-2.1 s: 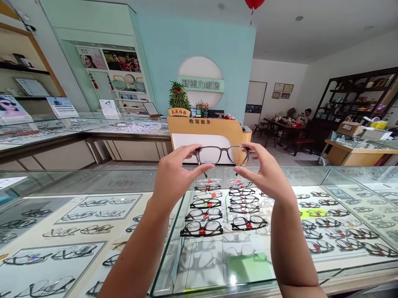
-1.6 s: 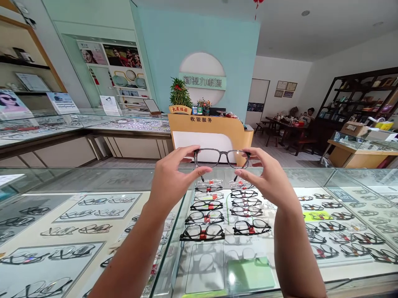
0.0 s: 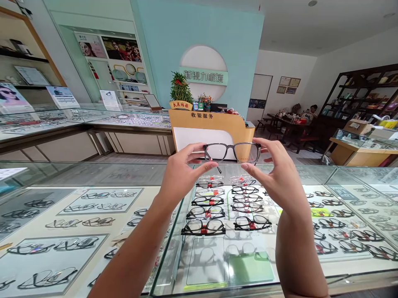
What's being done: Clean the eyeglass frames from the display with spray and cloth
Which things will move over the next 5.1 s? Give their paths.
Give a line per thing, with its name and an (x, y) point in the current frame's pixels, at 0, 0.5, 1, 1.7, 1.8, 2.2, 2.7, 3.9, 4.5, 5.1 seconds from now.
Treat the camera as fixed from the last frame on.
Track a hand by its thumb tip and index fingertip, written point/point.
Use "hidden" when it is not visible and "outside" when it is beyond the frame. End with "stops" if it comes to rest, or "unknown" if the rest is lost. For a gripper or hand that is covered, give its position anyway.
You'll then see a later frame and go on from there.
left hand: (219, 162)/(208, 146) (219, 163)/(205, 146) (222, 166)/(204, 147) (222, 167)/(206, 147) (222, 166)/(206, 146) (217, 161)/(203, 143) (216, 160)/(202, 142) (213, 161)/(199, 140) (217, 165)/(201, 140) (214, 163)/(201, 137)
right hand: (244, 163)/(251, 141) (245, 162)/(253, 140) (244, 162)/(247, 141) (242, 163)/(243, 142) (242, 163)/(244, 143) (242, 161)/(248, 139) (242, 160)/(247, 141) (254, 147)/(249, 143) stops

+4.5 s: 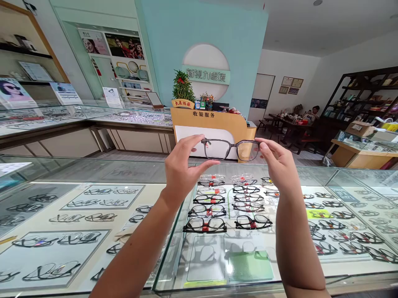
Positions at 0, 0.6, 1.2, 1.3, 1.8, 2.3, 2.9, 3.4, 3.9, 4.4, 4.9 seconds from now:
black-framed eyeglasses: (231, 150) (229, 149) (231, 151) (231, 151) (229, 161) (229, 164) (227, 167) (256, 163) (303, 211) (290, 215) (290, 215)
left hand: (221, 163)/(206, 138) (217, 161)/(205, 135) (218, 161)/(207, 137) (219, 161)/(208, 137) (223, 169)/(223, 145) (223, 173)/(223, 148) (220, 176)/(218, 150) (222, 166)/(220, 144) (239, 182)/(238, 175) (210, 185)/(209, 186) (210, 184)/(209, 186)
right hand: (259, 144)/(252, 141) (258, 145)/(251, 142) (260, 147)/(248, 142) (260, 147)/(248, 143) (241, 161)/(237, 160) (238, 169)/(235, 170) (236, 169)/(230, 172) (264, 164)/(259, 164) (306, 204)/(311, 209) (302, 214)/(308, 218) (297, 214)/(304, 215)

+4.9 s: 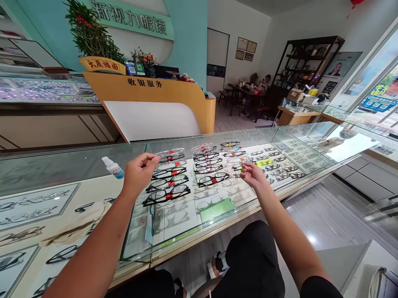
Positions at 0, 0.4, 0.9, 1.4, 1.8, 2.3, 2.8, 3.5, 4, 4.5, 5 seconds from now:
clear-framed eyeglasses: (234, 154) (234, 154) (234, 154) (231, 153) (219, 143) (165, 162) (171, 167) (159, 159) (168, 162) (174, 154) (185, 145)
left hand: (158, 158)/(158, 161) (159, 158)/(160, 161) (156, 158)/(157, 161) (155, 158)/(155, 163) (156, 159)/(156, 163) (155, 155)/(169, 158) (172, 168)/(175, 168) (169, 163)/(165, 162) (144, 155)/(148, 152) (172, 166)/(176, 160) (174, 167)/(173, 168)
right hand: (244, 165)/(248, 164) (247, 161)/(251, 160) (238, 146)/(243, 147) (240, 141)/(243, 141) (215, 124)/(214, 124) (178, 145)/(175, 151) (178, 149)/(176, 160) (165, 164)/(166, 164) (175, 163)/(174, 166) (178, 151)/(180, 155) (186, 146)/(187, 147)

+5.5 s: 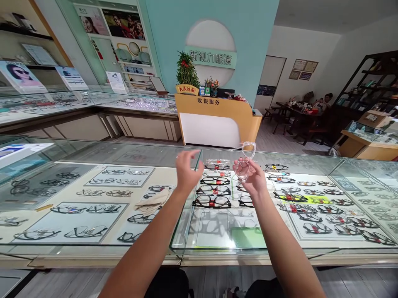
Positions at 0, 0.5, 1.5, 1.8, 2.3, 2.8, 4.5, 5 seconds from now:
clear-framed eyeglasses: (245, 160) (244, 160) (218, 171) (219, 171) (232, 165) (233, 165) (222, 167) (245, 144)
small white spray bottle with blue label: hidden hidden (204, 169) (204, 169) (208, 171) (184, 159) (180, 162) (180, 162)
beige cleaning cloth: (155, 201) (155, 201) (155, 201) (155, 201) (155, 201) (155, 201) (156, 209) (184, 176)
right hand: (248, 160)/(246, 161) (248, 159)/(245, 161) (217, 175)/(218, 178) (217, 175)/(217, 178) (231, 165)/(231, 169) (232, 165)/(232, 169) (223, 169)/(223, 171) (246, 144)/(246, 147)

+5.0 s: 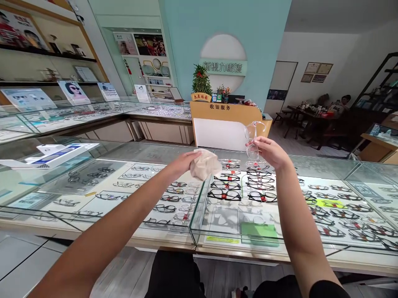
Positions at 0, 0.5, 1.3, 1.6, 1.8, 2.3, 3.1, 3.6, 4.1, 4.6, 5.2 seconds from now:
clear-framed eyeglasses: (252, 141) (247, 135) (236, 139) (236, 139) (236, 140) (237, 140) (241, 137) (246, 135) (241, 136) stops
beige cleaning cloth: (205, 165) (226, 135) (236, 128) (236, 129) (237, 131) (238, 131) (230, 140) (234, 142) (236, 143) (231, 144) (232, 145)
left hand: (204, 152)/(203, 156) (227, 125)/(220, 128) (234, 130)/(228, 134) (234, 131)/(228, 134) (236, 133)/(232, 132) (239, 137)/(237, 134) (225, 125)/(236, 133) (230, 134)/(238, 135) (231, 132)/(240, 131) (229, 132)/(234, 139) (229, 133)/(235, 138)
right hand: (254, 141)/(253, 144) (250, 134)/(249, 138) (237, 139)/(237, 144) (237, 141)/(236, 145) (238, 141)/(237, 144) (237, 142)/(235, 145) (244, 135)/(242, 140) (250, 131)/(247, 137) (244, 133)/(241, 139) (246, 135)/(243, 140) (246, 137)/(243, 142)

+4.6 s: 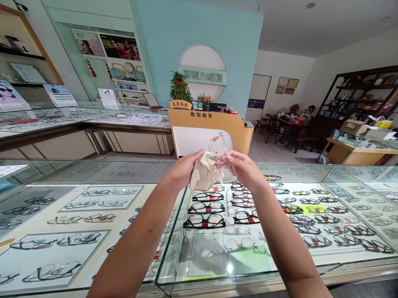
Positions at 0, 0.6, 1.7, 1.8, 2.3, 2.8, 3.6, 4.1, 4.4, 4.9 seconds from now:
clear-framed eyeglasses: (220, 156) (220, 156) (215, 160) (217, 158) (212, 162) (214, 161) (215, 163) (216, 162) (215, 163) (224, 154)
beige cleaning cloth: (206, 171) (208, 172) (203, 170) (203, 170) (206, 160) (207, 159) (209, 158) (210, 155) (208, 160) (207, 161)
left hand: (207, 149)/(214, 156) (208, 150)/(215, 156) (208, 148)/(211, 158) (206, 148)/(209, 157) (199, 141)/(208, 141) (206, 148)/(205, 139) (216, 155)/(215, 152) (213, 154)/(213, 150) (217, 155)/(213, 152) (211, 148)/(213, 150)
right hand: (227, 155)/(223, 161) (227, 158)/(224, 163) (222, 165)/(219, 169) (223, 163)/(220, 167) (212, 160)/(213, 166) (215, 159)/(215, 164) (215, 164)/(213, 166) (217, 162)/(216, 167) (215, 165)/(213, 169) (228, 153)/(224, 158)

